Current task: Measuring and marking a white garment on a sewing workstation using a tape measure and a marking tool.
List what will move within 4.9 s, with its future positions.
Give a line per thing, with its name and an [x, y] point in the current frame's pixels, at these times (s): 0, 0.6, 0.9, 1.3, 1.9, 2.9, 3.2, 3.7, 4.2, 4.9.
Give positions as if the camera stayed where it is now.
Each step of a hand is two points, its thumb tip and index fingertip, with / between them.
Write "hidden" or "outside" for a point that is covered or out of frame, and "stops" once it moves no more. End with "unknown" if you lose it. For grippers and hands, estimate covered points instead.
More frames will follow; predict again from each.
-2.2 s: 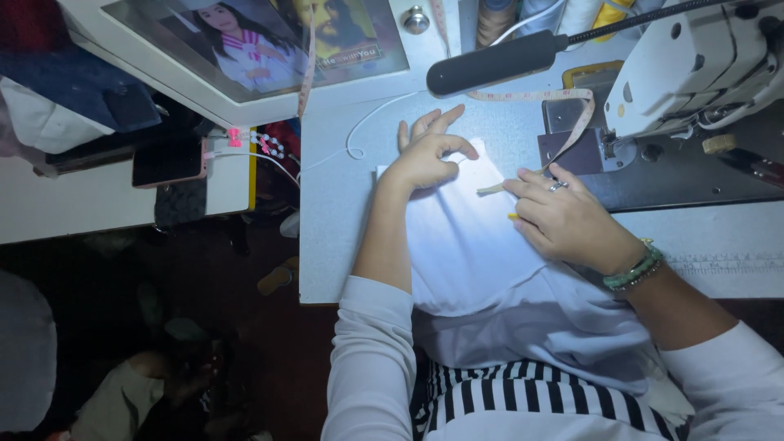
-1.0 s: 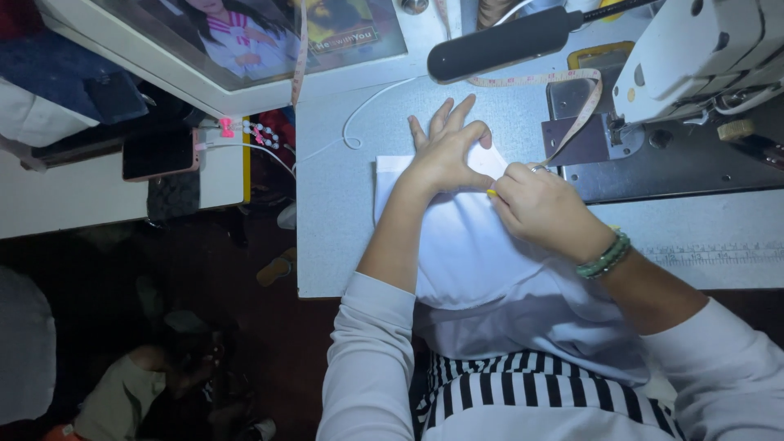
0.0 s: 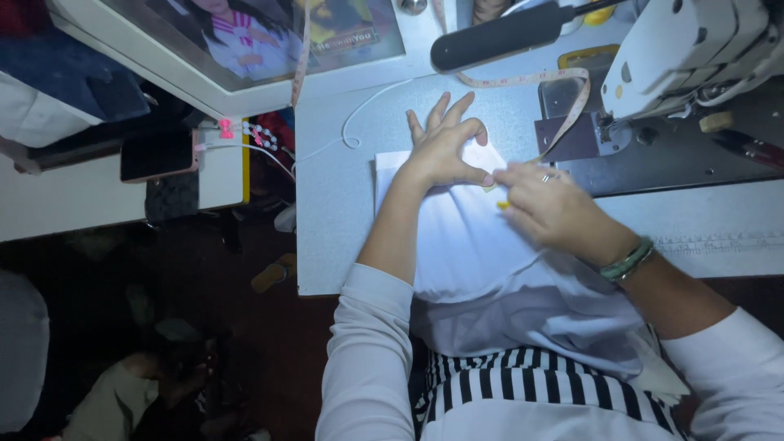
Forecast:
white garment: [496, 267] [553, 300] [553, 288] [540, 259] [495, 270] [475, 288] stops
tape measure: [581, 96] [577, 68] [589, 79] [581, 85] [577, 88] [578, 89] [577, 91] [577, 93] [574, 103] [579, 88]
yellow tailor's chalk: [502, 205] [481, 153] [495, 188] [536, 173] hidden [537, 178] stops
left hand: [491, 182]/[482, 151] [468, 142]/[482, 111] [471, 156]/[477, 128] [482, 169]/[482, 143] stops
right hand: [501, 208]/[512, 207] [479, 152]/[484, 151] [495, 196]/[503, 192] [535, 177]/[544, 183] [500, 177]/[499, 141] [403, 262]/[365, 225] [408, 307]/[384, 303] [423, 342]/[428, 326] [324, 245]/[367, 237] [345, 231]/[389, 234]

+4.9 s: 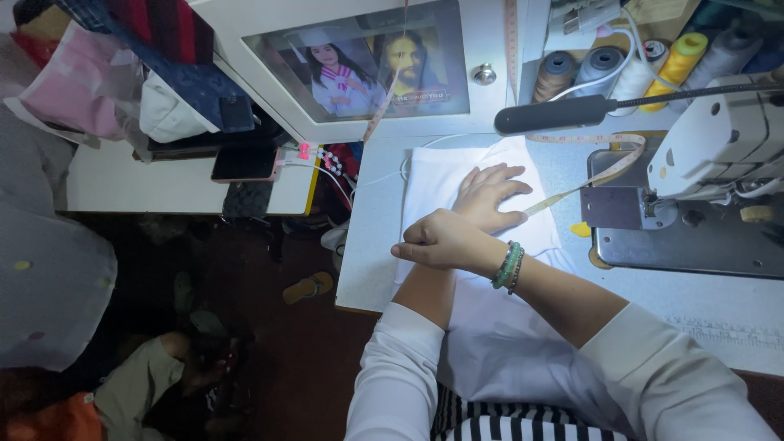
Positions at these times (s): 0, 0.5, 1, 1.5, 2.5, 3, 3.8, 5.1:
white garment: [496, 304] [496, 304] [496, 304] [496, 304] [526, 279] [526, 280] [525, 265] [514, 274]
yellow tailor's chalk: [581, 229] [581, 229] [581, 229] [581, 229] [564, 247] hidden hidden [527, 223]
left hand: [525, 216]/[531, 192] [525, 217]/[530, 195] [516, 202]/[525, 177] [526, 218]/[538, 202] [530, 222]/[537, 199] [514, 213]/[526, 191] [528, 216]/[521, 175] [532, 223]/[521, 167]
right hand: [395, 248]/[433, 257] [435, 386]/[473, 371] [471, 252]/[511, 252] [556, 280]/[542, 257] [562, 252]/[564, 249] [561, 246]/[565, 248] [559, 239]/[566, 242] [529, 222]/[529, 216]

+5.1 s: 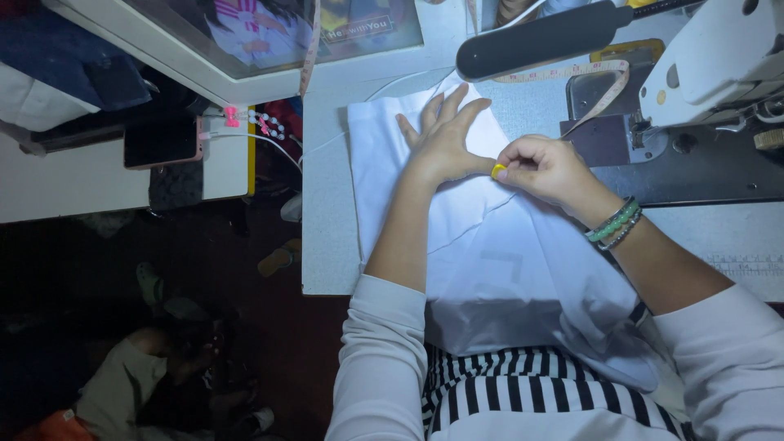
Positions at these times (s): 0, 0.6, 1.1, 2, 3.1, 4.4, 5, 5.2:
white garment: [490, 245] [485, 242] [487, 242] [485, 244] [498, 261] [469, 261] [468, 250] [469, 250]
tape measure: [617, 86] [612, 85] [613, 89] [611, 86] [624, 90] [628, 108] stops
yellow tailor's chalk: [499, 172] [534, 160] [498, 177] hidden [595, 156] stops
left hand: [504, 171]/[487, 104] [505, 169]/[485, 106] [501, 175]/[486, 100] [499, 175]/[484, 97] [452, 263]/[414, 229] [458, 206]/[437, 159] [471, 175]/[451, 142] [494, 166]/[497, 147]
right hand: [500, 169]/[500, 162] [533, 158]/[537, 157] [504, 175]/[499, 171] [508, 180]/[503, 188] [521, 192]/[509, 169] [585, 275]/[574, 247] [704, 326]/[695, 303] [719, 316]/[696, 309]

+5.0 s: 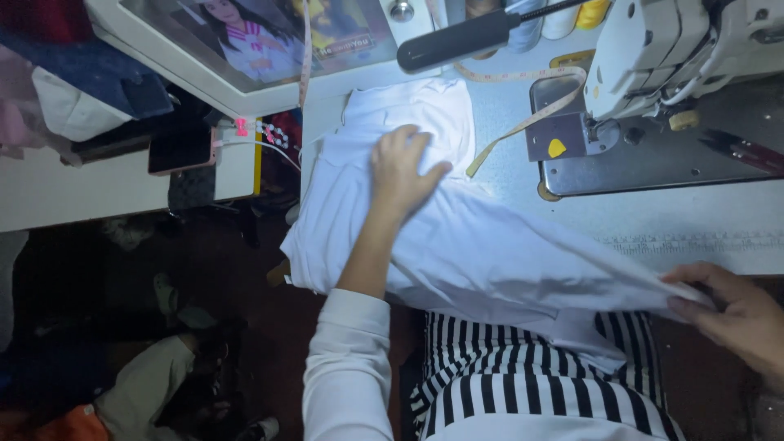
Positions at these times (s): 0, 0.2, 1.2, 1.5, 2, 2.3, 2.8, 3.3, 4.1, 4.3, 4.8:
white garment: [447, 233] [449, 236] [471, 233] [500, 244] [505, 234] [542, 255] [548, 244] [486, 229] [464, 231] [447, 223] [515, 250]
left hand: [448, 166]/[430, 139] [470, 159]/[473, 143] [465, 140]/[453, 133] [499, 191]/[493, 175] [494, 180]/[501, 159] [535, 277]/[559, 217] [541, 262]/[559, 209] [556, 275]/[551, 280] [520, 269]/[517, 280] [529, 257]/[520, 249] [524, 222]/[521, 179]
right hand: [672, 304]/[663, 283] [685, 294]/[665, 288] [634, 262]/[663, 217] [670, 258]/[672, 217] [740, 293]/[741, 293] [776, 267]/[761, 256] [611, 267]/[603, 226] [562, 194]/[570, 164] [571, 192]/[569, 161] [571, 190]/[570, 157] [630, 265]/[627, 216]

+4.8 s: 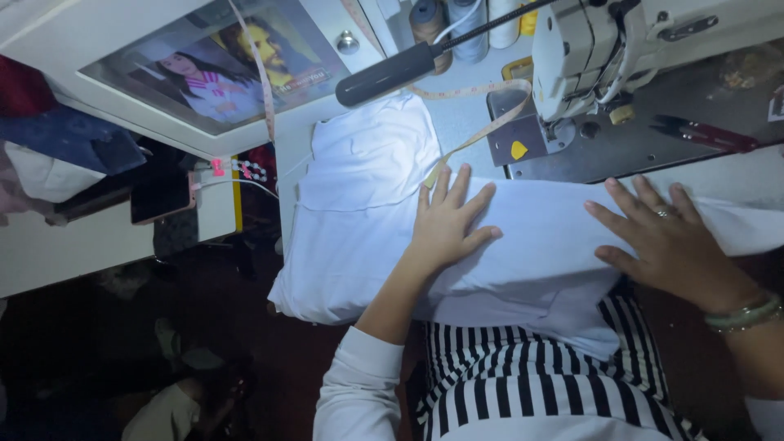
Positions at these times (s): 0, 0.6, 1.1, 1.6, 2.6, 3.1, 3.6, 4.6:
white garment: [490, 255] [447, 247] [437, 239] [428, 239] [428, 240] [426, 241] [421, 243] [418, 241]
tape measure: [519, 108] [521, 111] [522, 107] [511, 104] [505, 105] [502, 102] stops
yellow tailor's chalk: [518, 149] [518, 149] [518, 149] [518, 149] [513, 147] [522, 159] [470, 181] [452, 165]
left hand: [494, 227]/[486, 186] [438, 180]/[438, 166] [421, 179]/[431, 153] [430, 174]/[429, 161] [441, 185]/[445, 181] [439, 190]/[447, 180] [435, 190]/[447, 179] [436, 193]/[441, 174]
right hand: [601, 256]/[591, 208] [459, 174]/[461, 172] [467, 160]/[463, 170] [450, 161]/[453, 169] [526, 167]/[521, 172] [526, 163]/[522, 158] [471, 180]/[469, 180] [449, 168]/[446, 158]

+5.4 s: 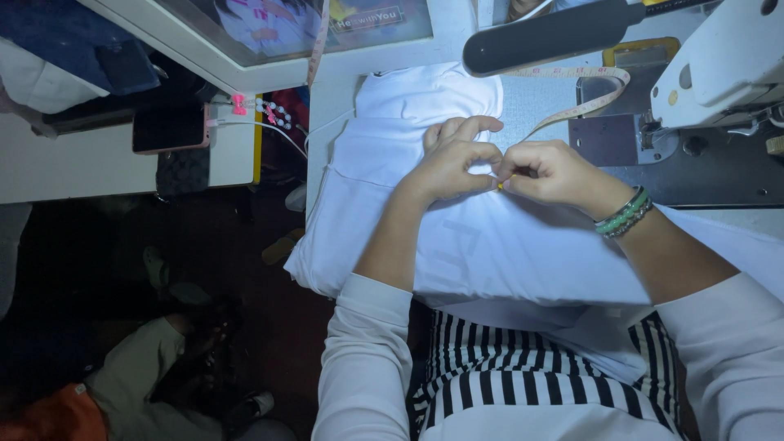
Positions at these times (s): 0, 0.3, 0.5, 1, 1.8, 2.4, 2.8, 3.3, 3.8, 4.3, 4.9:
white garment: [466, 235] [462, 237] [461, 238] [460, 237] [461, 235] [463, 235] [462, 234] [469, 227] [480, 227] [440, 218] [466, 226]
tape measure: [610, 96] [610, 97] [612, 95] [612, 93] [619, 90] [619, 90] [619, 90] [619, 90] [619, 90] [619, 90] [641, 79]
yellow tailor's chalk: [500, 185] hidden hidden hidden [487, 173] [500, 157] [509, 146] [521, 131] [526, 135] stops
left hand: [495, 187]/[501, 172] [482, 196]/[499, 176] [480, 198]/[499, 176] [479, 197]/[498, 175] [469, 178]/[476, 161] [471, 181]/[477, 155] [468, 178]/[477, 152] [460, 154]/[471, 141] [458, 243]/[425, 204] [399, 161]/[382, 119] [457, 194]/[446, 152]
right hand: [506, 181]/[505, 181] [501, 188]/[495, 190] [499, 188]/[493, 190] [507, 189]/[503, 190] [494, 172]/[492, 169] [489, 174]/[480, 176] [501, 166]/[497, 163] [538, 147]/[526, 142] [524, 234]/[515, 190] [462, 180]/[469, 138] [540, 125]/[537, 122]

